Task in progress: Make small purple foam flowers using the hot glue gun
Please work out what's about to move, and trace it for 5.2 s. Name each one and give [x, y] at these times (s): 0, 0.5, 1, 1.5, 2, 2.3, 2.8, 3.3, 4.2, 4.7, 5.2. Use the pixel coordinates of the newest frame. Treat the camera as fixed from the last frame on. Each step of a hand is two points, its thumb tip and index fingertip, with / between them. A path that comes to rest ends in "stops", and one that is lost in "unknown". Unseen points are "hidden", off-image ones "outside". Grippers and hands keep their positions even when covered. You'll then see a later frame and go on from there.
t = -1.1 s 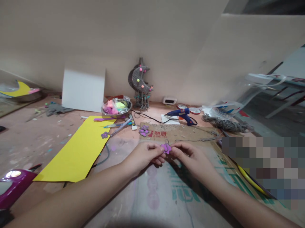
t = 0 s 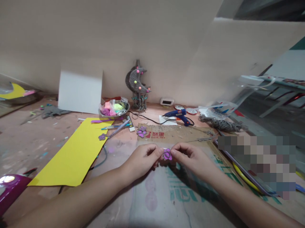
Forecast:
small purple foam flower: [167, 155] [167, 155] [168, 153] [168, 155] [166, 158] [166, 155] [160, 142] [154, 136] [145, 132] [160, 140] [163, 144]
small pink-handled scissors: hidden hidden hidden hidden hidden hidden [168, 153] [189, 192] [210, 120] [176, 149] [171, 152]
gray yarn strand: [193, 141] [193, 141] [193, 141] [193, 141] [191, 141] [193, 142] [194, 142] [171, 160] [174, 153] [164, 166] [165, 167]
left hand: [164, 149]/[160, 161] [167, 155]/[165, 160] [169, 158]/[168, 156] [165, 153]/[165, 158] [165, 152]/[166, 155] [166, 156]/[164, 157] [161, 143]/[158, 145] [154, 136]/[151, 140] [147, 130]/[144, 134] [158, 140]/[157, 143] [159, 143]/[159, 146]
right hand: [170, 150]/[172, 158] [171, 150]/[171, 157] [169, 151]/[169, 157] [170, 151]/[168, 158] [168, 155]/[168, 161] [172, 150]/[169, 152] [174, 157]/[167, 146] [204, 186]/[179, 174] [224, 120]/[212, 112] [181, 150]/[173, 153] [175, 150]/[174, 163]

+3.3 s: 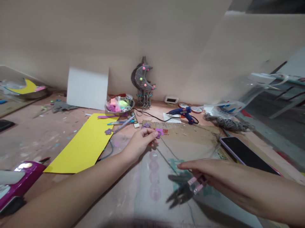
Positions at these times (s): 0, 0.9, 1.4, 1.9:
small purple foam flower: [159, 132] [150, 128] [165, 136] [168, 140]
small pink-handled scissors: [193, 185] [216, 118] [181, 145] [176, 147]
gray yarn strand: [175, 156] [179, 149] [168, 161] [169, 161]
left hand: [159, 132]/[156, 136] [153, 127]/[149, 130] [163, 136]/[161, 139] [164, 139]/[164, 142]
right hand: [207, 180]/[183, 168] [230, 118]/[218, 110] [186, 146]/[177, 149] [180, 146]/[178, 159]

